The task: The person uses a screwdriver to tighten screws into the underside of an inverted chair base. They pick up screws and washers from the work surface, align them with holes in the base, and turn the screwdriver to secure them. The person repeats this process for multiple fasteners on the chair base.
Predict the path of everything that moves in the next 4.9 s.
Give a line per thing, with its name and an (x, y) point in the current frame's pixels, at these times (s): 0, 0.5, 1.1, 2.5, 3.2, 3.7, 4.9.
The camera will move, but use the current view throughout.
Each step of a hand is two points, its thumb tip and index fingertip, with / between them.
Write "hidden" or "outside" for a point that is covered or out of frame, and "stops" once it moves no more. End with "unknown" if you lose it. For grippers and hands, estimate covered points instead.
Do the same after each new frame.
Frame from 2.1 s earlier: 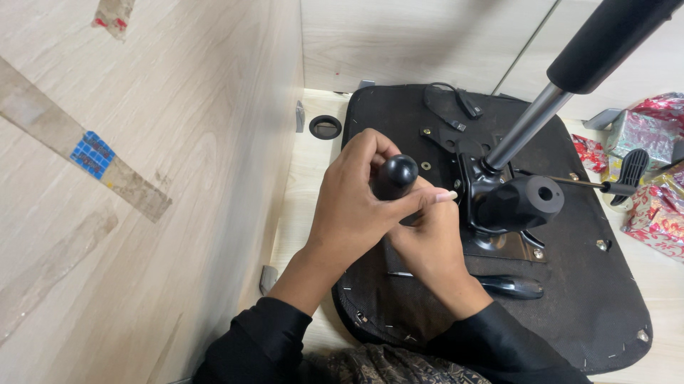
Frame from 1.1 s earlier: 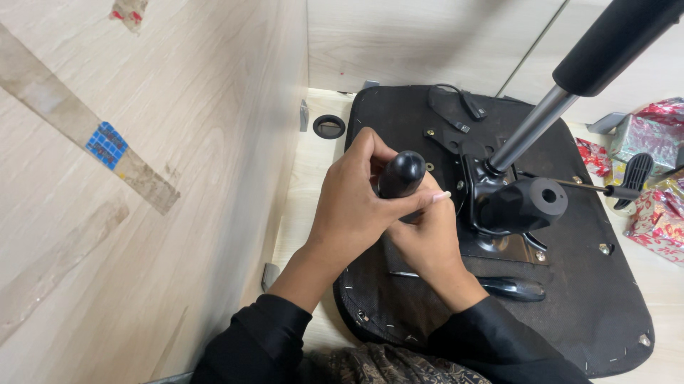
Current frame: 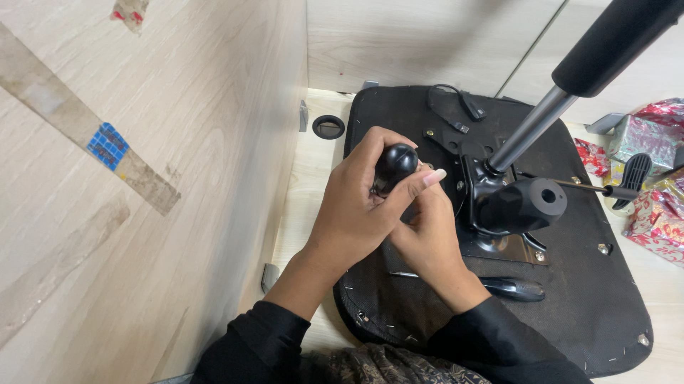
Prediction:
black screwdriver with thick ribbed handle: (395, 169) (395, 162) (384, 169) (415, 163) (396, 176) (396, 176) (386, 183)
left hand: (435, 173)/(413, 157) (418, 173)/(414, 127) (418, 174)/(382, 152) (421, 188)/(413, 132) (434, 193)/(416, 150) (425, 190)/(398, 170) (425, 198)/(394, 191)
right hand: (382, 209)/(387, 181) (379, 199)/(385, 188) (380, 205)/(388, 190) (393, 201)/(391, 188) (379, 212)/(381, 186) (381, 219)/(382, 185) (378, 216)/(392, 199)

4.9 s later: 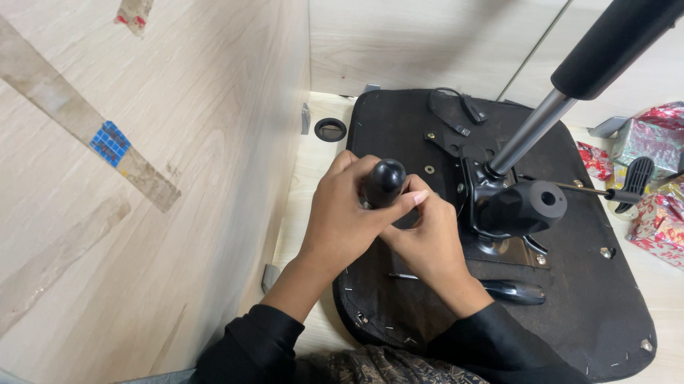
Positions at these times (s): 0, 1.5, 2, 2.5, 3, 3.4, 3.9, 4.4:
black screwdriver with thick ribbed handle: (384, 183) (413, 168) (394, 170) (399, 162) (406, 180) (396, 175) (392, 183) (404, 166)
left hand: (421, 198)/(391, 191) (419, 191)/(410, 146) (423, 198)/(387, 169) (418, 184)/(401, 153) (434, 202)/(407, 166) (409, 198)/(405, 159) (428, 200)/(391, 175) (408, 193)/(400, 160)
right hand: (375, 216)/(389, 199) (388, 213)/(387, 204) (385, 208)/(381, 184) (377, 214)/(379, 194) (387, 208)/(392, 177) (381, 209)/(374, 189) (378, 214)/(377, 188) (388, 205)/(385, 198)

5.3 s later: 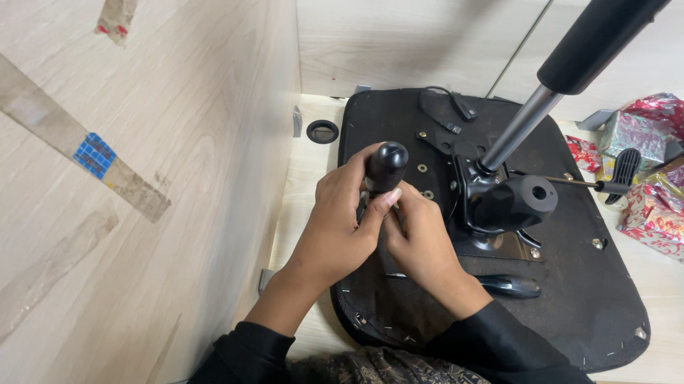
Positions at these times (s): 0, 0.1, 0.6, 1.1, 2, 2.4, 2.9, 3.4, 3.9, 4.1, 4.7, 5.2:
black screwdriver with thick ribbed handle: (386, 169) (385, 169) (369, 181) (391, 175) (393, 174) (379, 183) (395, 176) (379, 193) (375, 189) (377, 198) (347, 183) (342, 196)
left hand: (394, 197)/(384, 154) (399, 191)/(389, 156) (403, 193)/(380, 169) (404, 200)/(384, 166) (409, 203)/(388, 175) (413, 201)/(378, 187) (402, 204)/(386, 179) (406, 216)/(379, 195) (395, 206)/(383, 185) (409, 212)/(373, 201) (392, 193)/(363, 179) (387, 199)/(358, 187)
right hand: (386, 210)/(379, 197) (381, 210)/(372, 195) (376, 213)/(374, 189) (369, 218)/(374, 203) (373, 219)/(373, 190) (372, 216)/(371, 196) (376, 220)/(383, 180) (373, 220)/(384, 202) (379, 224)/(369, 195) (368, 232)/(371, 205) (399, 205)/(398, 188) (374, 228)/(376, 206)

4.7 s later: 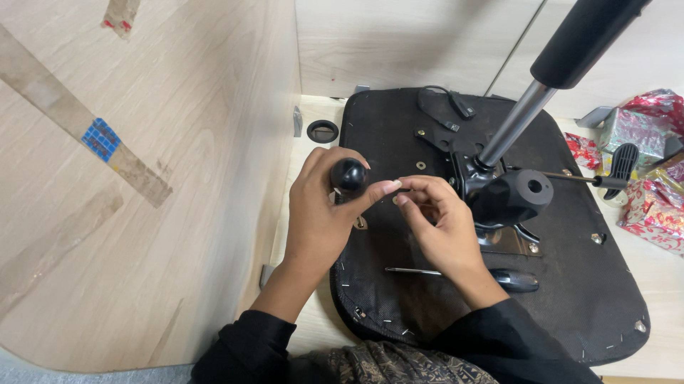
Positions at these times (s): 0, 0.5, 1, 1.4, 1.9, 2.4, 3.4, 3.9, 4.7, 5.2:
black screwdriver with thick ribbed handle: (348, 177) (343, 191) (346, 192) (323, 188) (321, 195) (333, 202) (330, 231) (343, 223) (335, 197) (331, 185)
black office chair seat with gas lift: (485, 219) (485, 219) (485, 219) (485, 219) (485, 219) (485, 219) (491, 204) (484, 208) (487, 211) (500, 218)
silver screw: hidden hidden hidden (369, 219) (397, 214) (416, 219) stops
left hand: (393, 187)/(365, 173) (388, 193)/(359, 181) (389, 192)/(362, 182) (368, 184)/(344, 175) (366, 189)/(343, 186) (376, 197)/(356, 193) (372, 218)/(350, 220) (383, 216)/(364, 215) (371, 191)/(353, 197) (364, 180)/(352, 183)
right hand: (401, 200)/(399, 183) (375, 223)/(377, 201) (364, 228)/(370, 212) (364, 224)/(372, 214) (400, 221)/(399, 212) (435, 214)/(432, 203) (614, 315)/(661, 340) (625, 323)/(657, 338) (641, 314)/(668, 315) outside

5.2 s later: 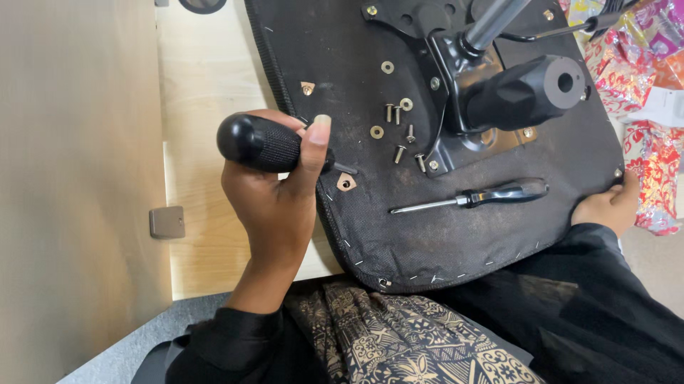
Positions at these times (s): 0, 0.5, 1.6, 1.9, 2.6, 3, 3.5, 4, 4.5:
black screwdriver with thick ribbed handle: (269, 146) (267, 116) (303, 27) (333, 10) (347, 3) outside (350, 1) (341, 4) outside
black office chair seat with gas lift: (460, 111) (460, 119) (465, 148) stops
left hand: (324, 128)/(303, 134) (324, 105)/(297, 117) (351, 52)/outside (366, 58)/outside (374, 47)/outside (375, 41)/outside (370, 44)/outside (383, 45)/(313, 19) (365, 38)/outside
right hand: (622, 188)/(632, 172) (551, 221)/(555, 239) (343, 95)/(343, 57) (328, 85)/(336, 81) (329, 88)/(331, 65) (334, 85)/(334, 66) (331, 83)/(334, 75) (330, 77)/(335, 66) (335, 76)/(331, 50)

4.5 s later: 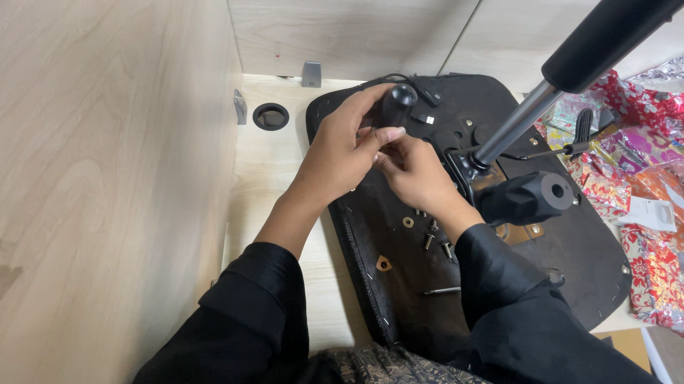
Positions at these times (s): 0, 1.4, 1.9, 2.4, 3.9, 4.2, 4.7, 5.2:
black screwdriver with thick ribbed handle: (397, 108) (378, 119) (381, 110) (389, 115) (383, 124) (381, 119) stops
left hand: (400, 128)/(395, 83) (413, 150)/(389, 104) (416, 133)/(385, 106) (413, 127)/(397, 87) (416, 131)/(381, 122) (405, 121)/(389, 101) (407, 127)/(374, 104) (395, 123)/(385, 91)
right hand: (374, 154)/(371, 139) (366, 164)/(367, 148) (368, 156)/(369, 144) (379, 157)/(384, 153) (368, 158)/(380, 143) (375, 155)/(381, 130) (365, 160)/(370, 121) (370, 154)/(374, 144)

